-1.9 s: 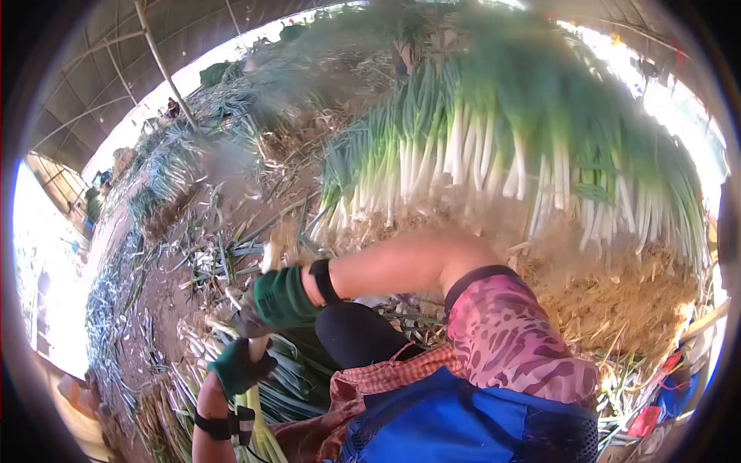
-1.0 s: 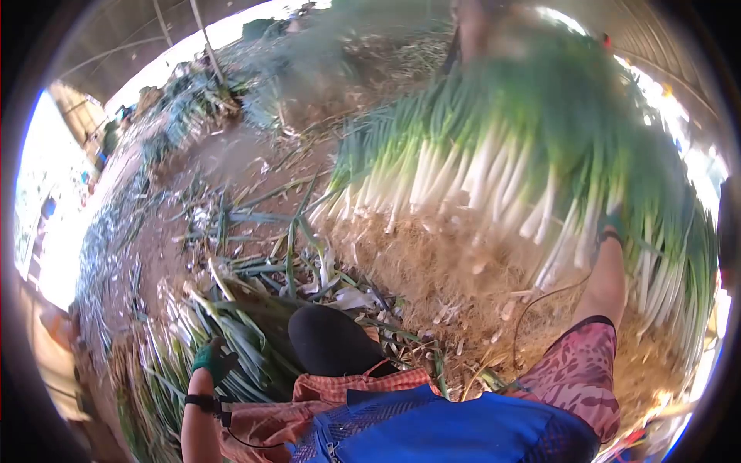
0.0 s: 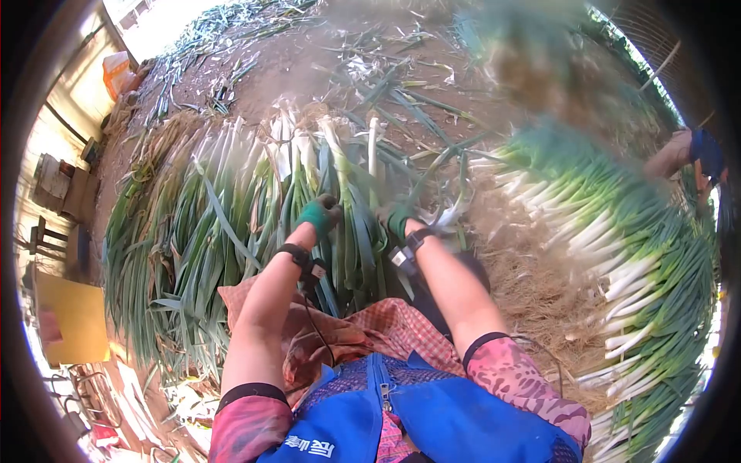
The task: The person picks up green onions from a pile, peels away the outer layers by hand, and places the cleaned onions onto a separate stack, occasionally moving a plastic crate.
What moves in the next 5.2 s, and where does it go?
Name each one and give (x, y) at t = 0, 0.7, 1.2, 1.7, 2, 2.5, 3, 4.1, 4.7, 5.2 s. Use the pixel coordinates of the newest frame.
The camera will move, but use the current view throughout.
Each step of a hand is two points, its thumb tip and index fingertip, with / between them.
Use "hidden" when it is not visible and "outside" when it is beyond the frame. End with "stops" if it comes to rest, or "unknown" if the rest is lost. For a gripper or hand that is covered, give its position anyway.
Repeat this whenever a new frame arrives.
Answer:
bunch of green onions: (347, 194) (350, 186) (397, 187) (382, 193) (377, 202) (385, 217) (402, 224) (393, 223) stops
left hand: (339, 207)/(335, 204) (357, 188)/(355, 184) (407, 206)/(405, 190) (397, 206)/(393, 194) (391, 208)/(394, 209) (397, 235)/(403, 236) (410, 247)/(411, 246) (397, 250)/(406, 258) (407, 244)/(404, 249) (403, 240)/(401, 241)
right hand: (374, 213)/(379, 214) (367, 202)/(357, 194) (406, 172)/(400, 164) (433, 149)/(430, 143) (530, 134)/(525, 117) (493, 121)/(492, 103) (441, 151)/(446, 128) (460, 156)/(445, 150) (469, 127)/(463, 112) (478, 127)/(480, 119)

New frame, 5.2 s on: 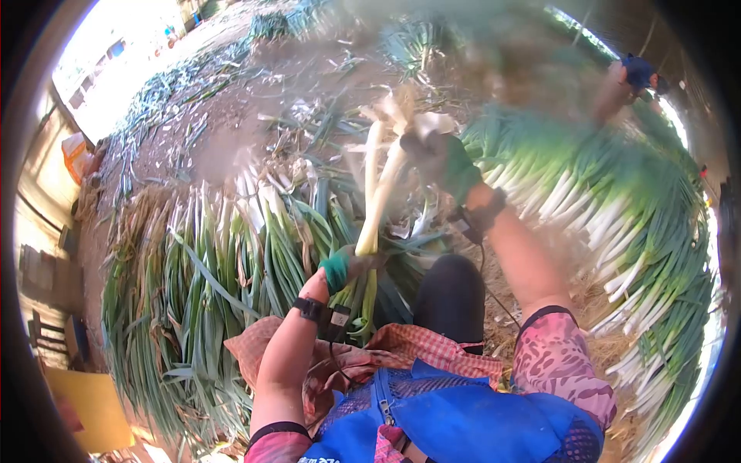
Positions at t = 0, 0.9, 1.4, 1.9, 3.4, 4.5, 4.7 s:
bunch of green onions: (368, 241) (360, 134) (572, 177) (654, 274) hidden hidden hidden
bunch of green onions: hidden hidden hidden hidden (277, 220) (308, 172) (318, 188)
left hand: (382, 258)/(381, 259) (328, 174)/(327, 118) (572, 196)/(617, 174) (390, 237)/(398, 210) (275, 226)/(266, 228) (253, 230)/(236, 227) (258, 239)/(242, 230)
right hand: (418, 139)/(419, 130) (456, 321)/(467, 303) (590, 219)/(600, 184) (653, 270)/(661, 268) (289, 215)/(290, 212) (300, 155)/(301, 163) (310, 171)/(311, 170)

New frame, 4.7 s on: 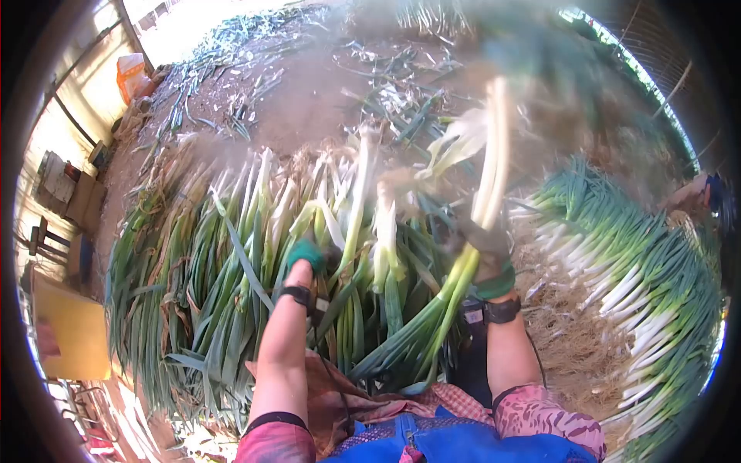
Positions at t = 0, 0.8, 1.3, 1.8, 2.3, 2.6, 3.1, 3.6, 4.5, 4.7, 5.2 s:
bunch of green onions: (472, 249) (525, 253) (520, 258) (526, 261) (522, 268) (517, 260) (543, 282) (500, 285) (520, 293) (509, 301) (410, 226)
peeled outer onion leaves: hidden hidden hidden hidden hidden hidden (597, 214) (664, 220) (606, 227) (649, 182) (561, 319)
left hand: (332, 248)/(311, 228) (452, 268)/(461, 243) (496, 252)/(506, 238) (497, 264)/(495, 253) (470, 232)/(467, 200) (526, 248)/(523, 236) (551, 303)/(552, 282) (509, 304)/(515, 275) (538, 304)/(545, 283) (519, 314)/(519, 302) (434, 197)/(423, 187)
right hand: (470, 224)/(467, 219) (528, 239)/(521, 229) (524, 247)/(516, 235) (544, 243)/(534, 236) (545, 247)/(535, 243) (520, 269)/(518, 255) (597, 228)/(594, 197) (650, 201)/(650, 181) (624, 168)/(618, 150) (641, 168)/(635, 148) (582, 312)/(578, 302)

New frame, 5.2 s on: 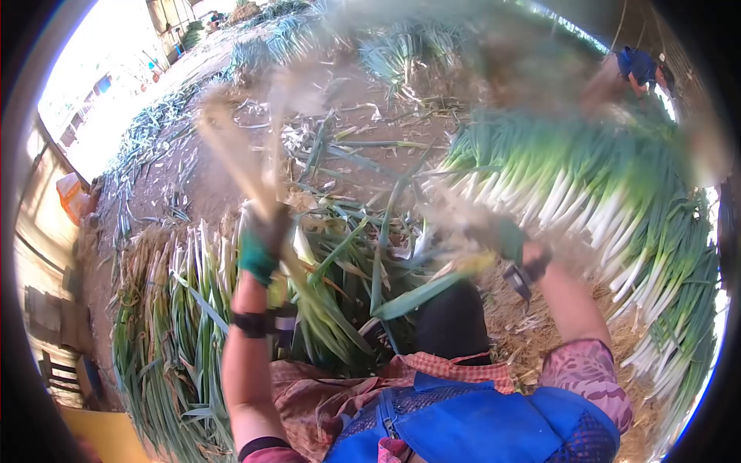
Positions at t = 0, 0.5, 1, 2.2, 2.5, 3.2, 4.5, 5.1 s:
bunch of green onions: (278, 231) (37, 174) (328, 246) (652, 248) (653, 243) (657, 246) hidden hidden
single green onion: hidden hidden hidden hidden hidden hidden (439, 212) (417, 239)
peeled outer onion leaves: (457, 249) (433, 129) hidden hidden hidden hidden hidden hidden
right hand: (470, 233)/(471, 228) (426, 132)/(421, 111) (401, 214)/(364, 205) (639, 254)/(645, 255) (640, 252)/(648, 253) (648, 246)/(654, 245) (480, 273)/(470, 249) (441, 261)/(438, 247)

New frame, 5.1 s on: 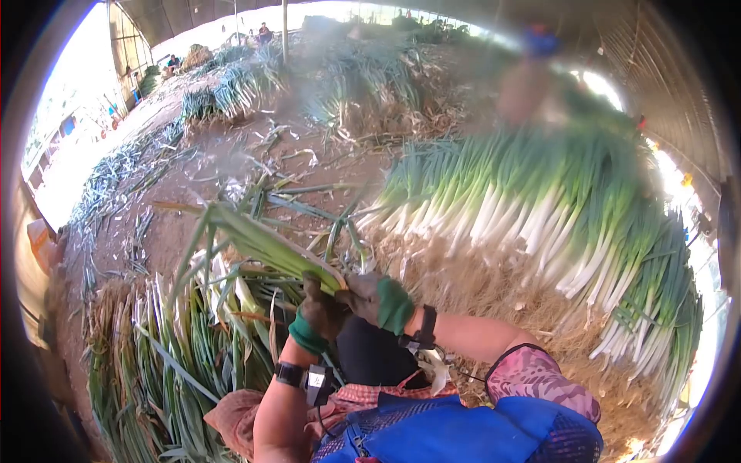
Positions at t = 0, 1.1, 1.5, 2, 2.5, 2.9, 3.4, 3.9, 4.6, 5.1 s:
single green onion: (324, 278) (294, 262) (288, 273) (336, 325) (346, 329) (353, 320) (347, 277) (569, 86) (570, 217) hidden
left hand: (310, 273)/(341, 278) (228, 220)/(260, 216) (233, 232)/(269, 226) (299, 280)/(330, 278) (334, 307)/(348, 304) (337, 291)/(353, 290) (325, 241)/(342, 234) (383, 194)/(386, 189) (269, 320)/(271, 322) (235, 305)/(235, 304)
right hand: (345, 295)/(342, 282) (437, 354)/(435, 351) (446, 274)/(447, 268) (375, 185)/(375, 181) (398, 138)/(398, 136) (343, 241)/(341, 228) (412, 343)/(404, 320) (572, 168)/(574, 156) (555, 231)/(571, 228) (390, 248)/(391, 233)

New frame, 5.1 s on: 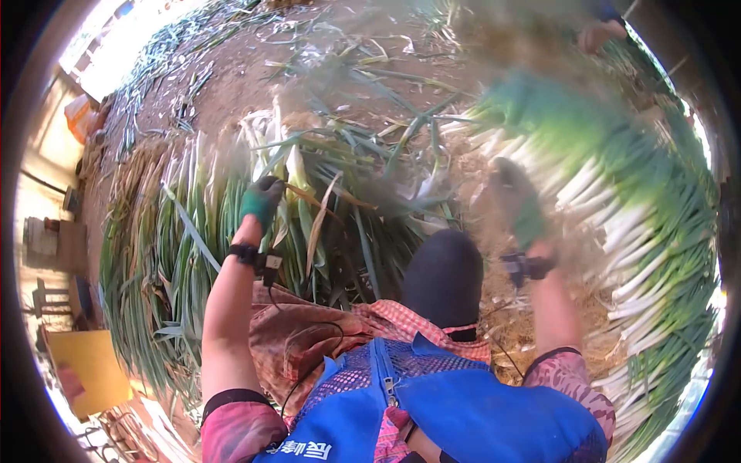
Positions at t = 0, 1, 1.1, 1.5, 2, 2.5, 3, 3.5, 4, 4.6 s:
bunch of green onions: (292, 179) (303, 159) (299, 154) (322, 135) (341, 199) (288, 207) (276, 162) (302, 188) (290, 167) (307, 180)
peeled outer onion leaves: hidden hidden hidden (375, 92) (401, 144) (659, 87) (500, 284) hidden hidden hidden
left hand: (280, 182)/(279, 181) (330, 200)/(330, 187) (313, 184)/(317, 170) (339, 185)/(338, 154) (354, 225)/(358, 200) (305, 199)/(299, 191) (288, 159)/(292, 153) (313, 184)/(309, 182) (300, 170)/(286, 159) (321, 193)/(321, 164)
right hand: (496, 179)/(500, 162) (302, 214)/(299, 204) (306, 198)/(302, 190) (343, 103)/(327, 110) (376, 194)/(352, 171) (628, 128)/(631, 106) (519, 254)/(520, 241) (379, 102)/(378, 88) (507, 242)/(511, 247) (395, 50)/(380, 23)

